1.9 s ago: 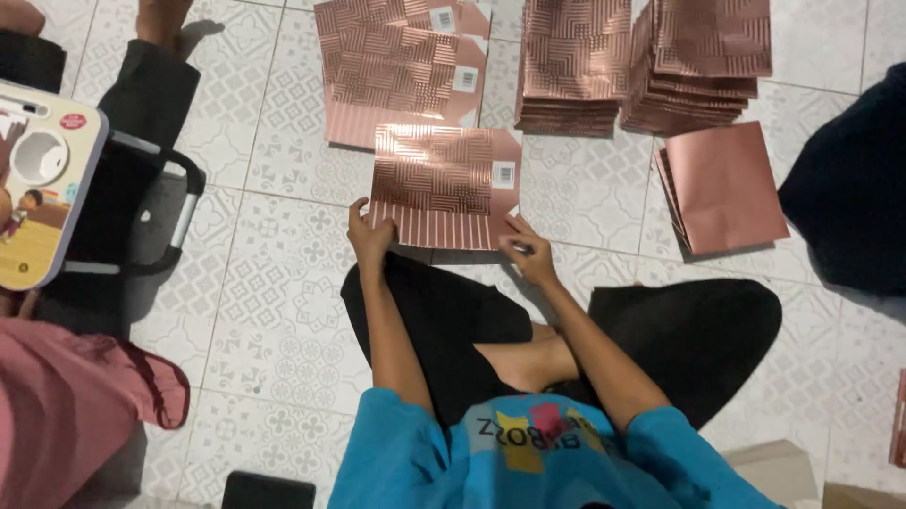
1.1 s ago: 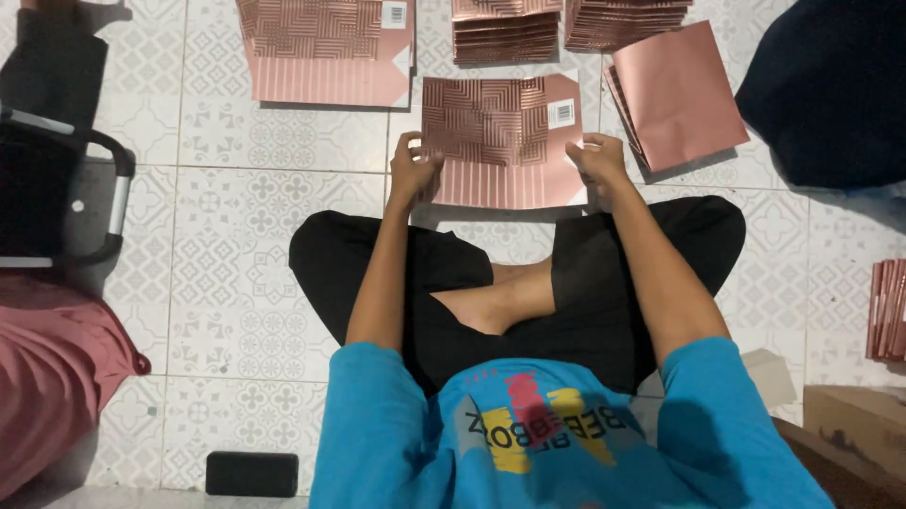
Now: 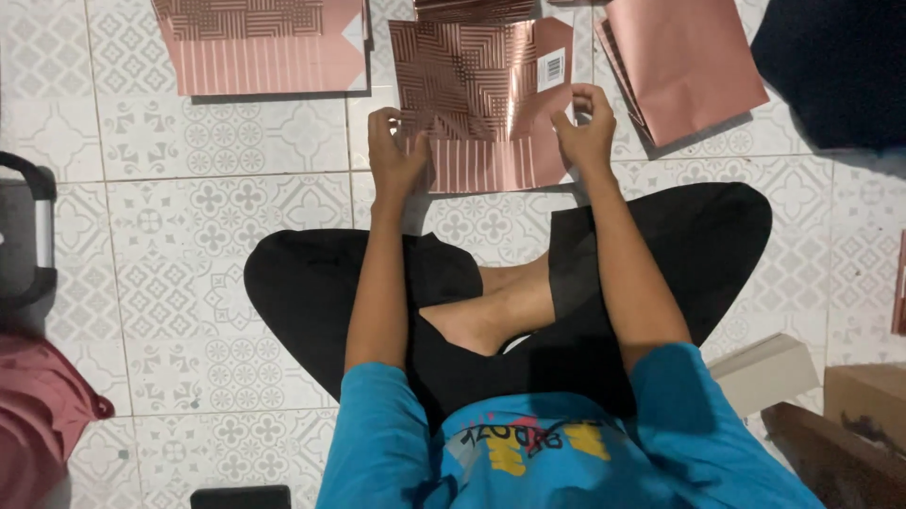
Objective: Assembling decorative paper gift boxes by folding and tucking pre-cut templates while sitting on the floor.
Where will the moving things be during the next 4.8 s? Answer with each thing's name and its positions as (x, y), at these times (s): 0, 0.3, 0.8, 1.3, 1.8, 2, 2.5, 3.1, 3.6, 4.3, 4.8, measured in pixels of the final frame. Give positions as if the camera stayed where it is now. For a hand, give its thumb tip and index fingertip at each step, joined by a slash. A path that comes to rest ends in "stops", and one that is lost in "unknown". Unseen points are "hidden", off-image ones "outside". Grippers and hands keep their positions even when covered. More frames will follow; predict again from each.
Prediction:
rose-gold patterned paper box template: (484, 107) (481, 117) (478, 96) (519, 135) (489, 82) (482, 74) (488, 81) (480, 97) (489, 107) (488, 102) (485, 100)
left hand: (419, 138)/(401, 114) (409, 123)/(413, 130) (406, 128)/(381, 92) (326, 132)/(408, 114) (408, 135)/(400, 126) (402, 133)/(383, 123) (426, 117)/(420, 113) (428, 119)/(406, 117) (451, 130)/(414, 101) (476, 157)/(478, 137) (484, 154)/(485, 141)
right hand: (558, 116)/(571, 91) (561, 107)/(575, 94) (568, 102)/(588, 56) (642, 87)/(625, 97) (591, 113)/(608, 97) (578, 104)/(592, 92) (580, 80)/(599, 115) (520, 110)/(546, 74) (500, 149)/(495, 128) (500, 150)/(498, 134) (497, 151)/(496, 138)

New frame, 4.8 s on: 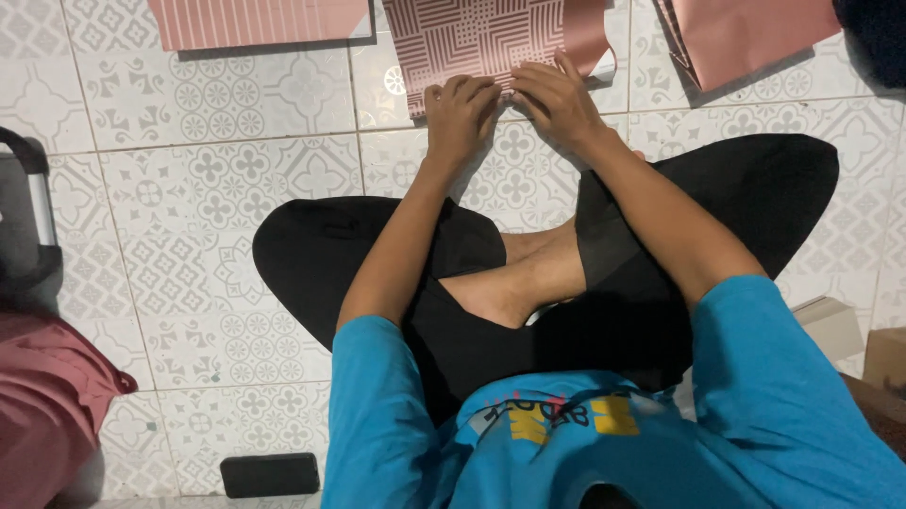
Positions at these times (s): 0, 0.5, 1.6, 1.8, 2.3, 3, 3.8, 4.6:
rose-gold patterned paper box template: (498, 40) (507, 38) (506, 25) (513, 11) (557, 50) (562, 39) (525, 54) (535, 33)
left hand: (498, 103)/(498, 88) (497, 108)/(506, 92) (434, 117)/(449, 81) (454, 101)/(448, 69) (447, 100)/(441, 72) (423, 77)/(441, 70) (422, 155)/(431, 139) (434, 133)/(442, 128)
right hand: (513, 99)/(512, 85) (525, 106)/(515, 94) (510, 106)/(507, 91) (534, 69)/(521, 62) (563, 65)/(560, 65) (574, 37)/(577, 38) (515, 131)/(515, 133) (541, 105)/(541, 115)

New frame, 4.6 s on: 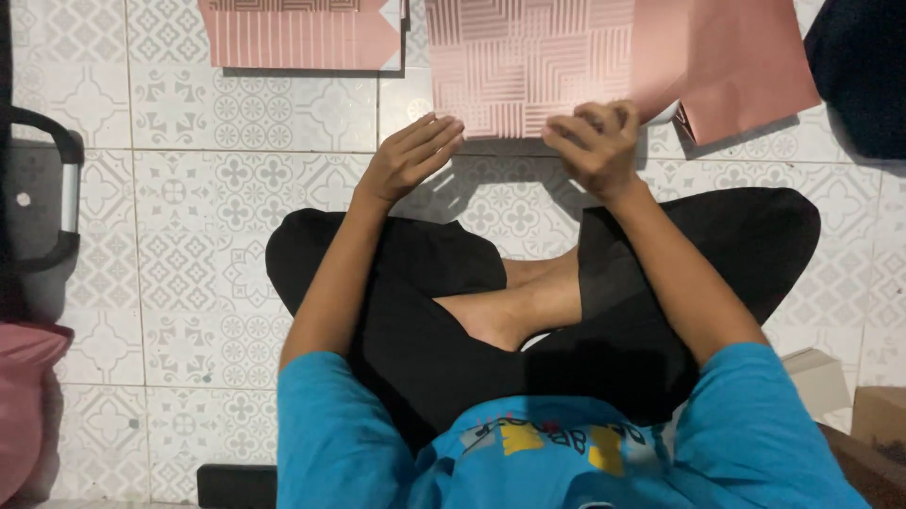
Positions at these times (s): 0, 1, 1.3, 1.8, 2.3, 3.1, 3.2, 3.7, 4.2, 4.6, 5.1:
rose-gold patterned paper box template: (549, 64) (544, 89) (549, 92) (544, 91) (541, 88) (542, 85) (541, 86) (509, 84) (511, 90) (511, 92) (518, 109)
left hand: (454, 142)/(461, 138) (460, 160)/(450, 146) (469, 162)/(458, 148) (466, 165)/(462, 143) (463, 159)/(462, 140) (463, 161)/(460, 143) (462, 157)/(461, 133) (486, 144)/(483, 110) (504, 164)/(484, 109) (504, 164)/(485, 110) (520, 184)/(496, 138)
right hand: (551, 126)/(550, 137) (568, 179)/(536, 164) (552, 175)/(534, 164) (564, 177)/(527, 161) (521, 163)/(477, 158) (575, 166)/(536, 156) (571, 166)/(532, 158) (511, 174)/(490, 161) (556, 182)/(532, 175) (604, 197)/(573, 188) (550, 172)/(547, 164)

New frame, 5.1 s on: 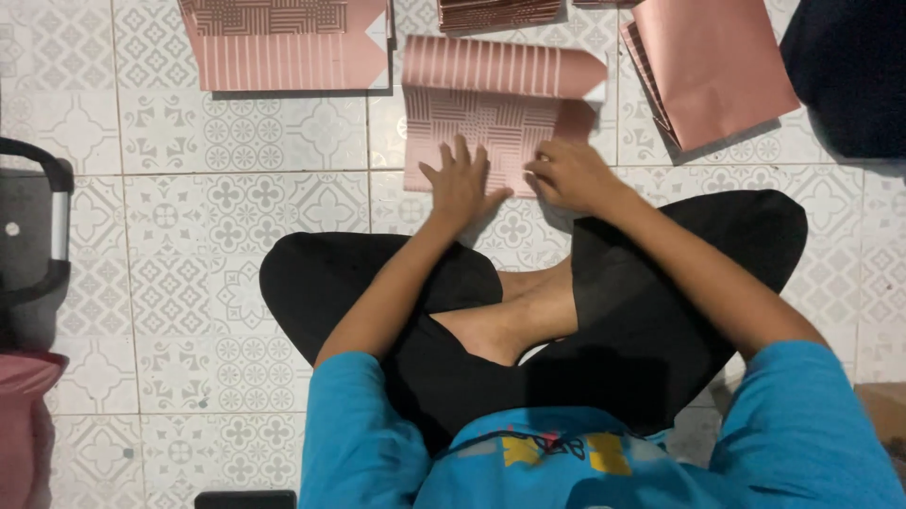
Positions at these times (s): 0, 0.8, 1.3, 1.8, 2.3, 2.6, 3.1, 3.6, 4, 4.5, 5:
rose-gold patterned paper box template: (501, 119) (502, 130) (506, 119) (480, 114) (469, 106) (469, 111) (466, 118) (466, 115) (471, 114) (474, 113) (481, 112)
left hand: (508, 192)/(481, 148) (504, 213)/(488, 166) (442, 168)/(458, 139) (458, 134)/(422, 96) (499, 135)/(466, 87) (496, 138)/(464, 93) (494, 139)/(459, 89) (495, 136)/(458, 87) (502, 136)/(464, 85) (505, 136)/(464, 87) (423, 127)/(388, 107)
right hand: (536, 179)/(533, 172) (510, 49)/(510, 44) (586, 86)/(586, 85) (551, 121)/(552, 122) (523, 139)/(542, 111) (521, 110)/(540, 80) (530, 48)/(535, 18) (545, 120)/(538, 63) (555, 174)/(540, 115) (568, 223)/(537, 136) (554, 119)/(562, 111)

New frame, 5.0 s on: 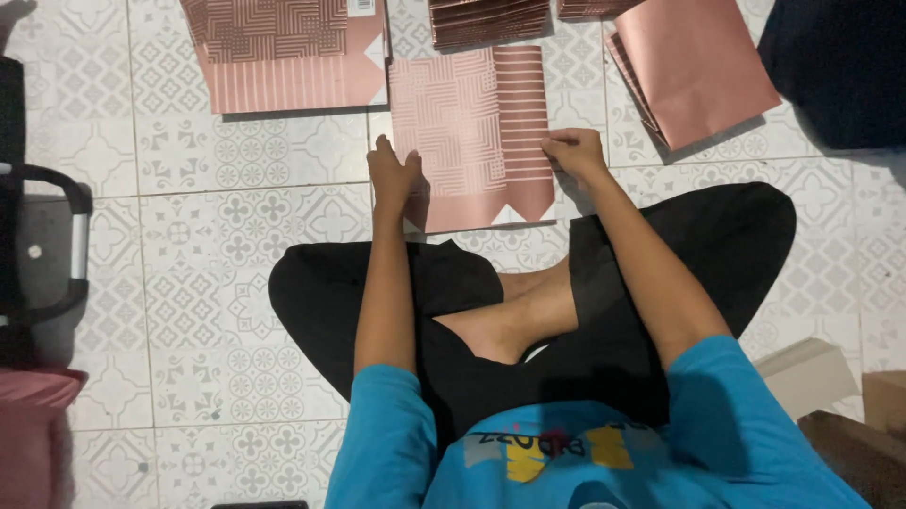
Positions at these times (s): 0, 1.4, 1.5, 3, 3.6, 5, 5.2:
rose-gold patterned paper box template: (473, 139) (506, 118) (506, 119) (494, 135) stops
left hand: (418, 155)/(385, 138) (456, 134)/(438, 117) (457, 134)/(446, 127) (464, 163)/(458, 155) (461, 169)/(461, 170) (475, 229)/(452, 167) (482, 233)/(462, 171)
right hand: (542, 142)/(549, 136) (562, 119)/(575, 99) (562, 114)/(570, 98) (522, 157)/(525, 149) (520, 174)/(513, 161) (478, 202)/(465, 177) (487, 188)/(463, 153)

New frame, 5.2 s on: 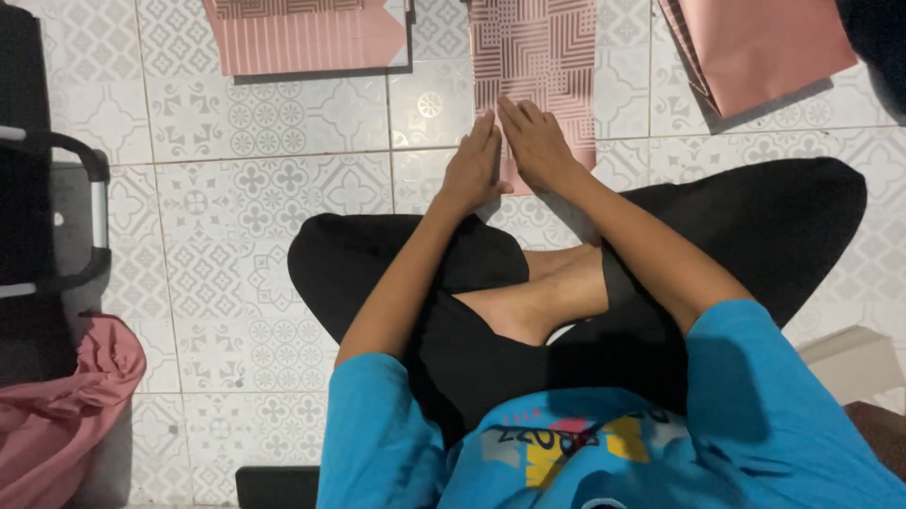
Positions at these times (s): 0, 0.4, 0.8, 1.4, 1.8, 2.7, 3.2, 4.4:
rose-gold patterned paper box template: (534, 88) (541, 90) (537, 88) (531, 88) (529, 77) (522, 68) (522, 71) (535, 21)
left hand: (514, 194)/(496, 126) (521, 190)/(504, 128) (515, 188)/(502, 129) (510, 186)/(508, 122) (534, 175)/(505, 116) (573, 159)/(504, 102) (568, 157)/(502, 104) outside
right hand: (522, 145)/(498, 106) (514, 98)/(506, 57) (519, 54)/(502, 14) (537, 109)/(528, 82) (566, 144)/(564, 134) (570, 76)/(558, 33) (563, 26)/outside (597, 88)/(577, 64)

